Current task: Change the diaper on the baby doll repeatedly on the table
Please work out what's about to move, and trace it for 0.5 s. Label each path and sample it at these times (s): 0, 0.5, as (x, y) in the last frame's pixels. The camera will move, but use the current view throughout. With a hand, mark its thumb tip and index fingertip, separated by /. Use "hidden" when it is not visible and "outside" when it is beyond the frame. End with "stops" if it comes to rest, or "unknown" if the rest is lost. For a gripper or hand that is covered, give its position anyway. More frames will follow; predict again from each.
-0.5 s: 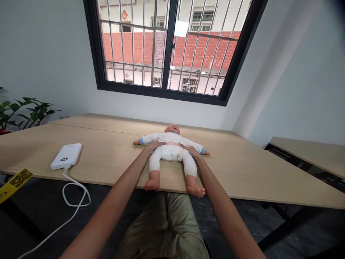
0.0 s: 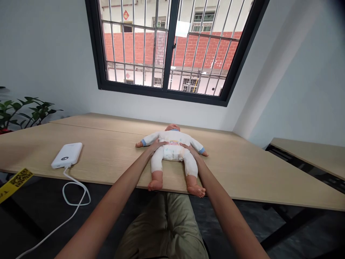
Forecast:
baby doll in white outfit: (172, 140) (176, 133)
left hand: (170, 141)/(168, 139) (170, 139)/(165, 128)

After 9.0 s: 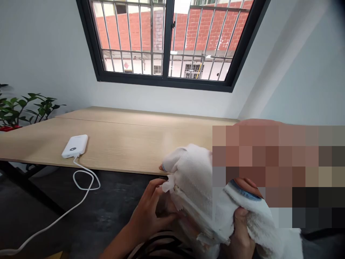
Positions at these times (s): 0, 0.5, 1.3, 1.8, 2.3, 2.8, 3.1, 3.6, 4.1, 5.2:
white disposable diaper: (186, 222) (190, 224) (188, 225) (193, 226) (188, 220) (188, 215) (189, 216) (190, 235) (187, 226) (184, 229)
left hand: (178, 214)/(171, 188) (181, 209)/(176, 194) (165, 200)/(168, 203) (199, 227)/(197, 231) (206, 241)/(216, 241) outside (203, 243)/(211, 238) (167, 203)/(171, 215) (162, 176)/(152, 165) (164, 181)/(160, 174)
right hand: (238, 205)/(241, 194) (240, 204)/(245, 196) (240, 201)/(240, 195) (239, 202)/(245, 193) (238, 201)/(242, 195) (235, 202)/(233, 195) (237, 199)/(238, 193) (234, 199)/(233, 195) stops

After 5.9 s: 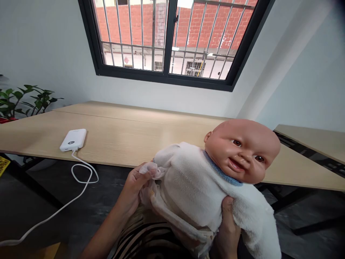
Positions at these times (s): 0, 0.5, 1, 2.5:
white disposable diaper: (177, 222) (174, 228) (174, 231) (177, 227)

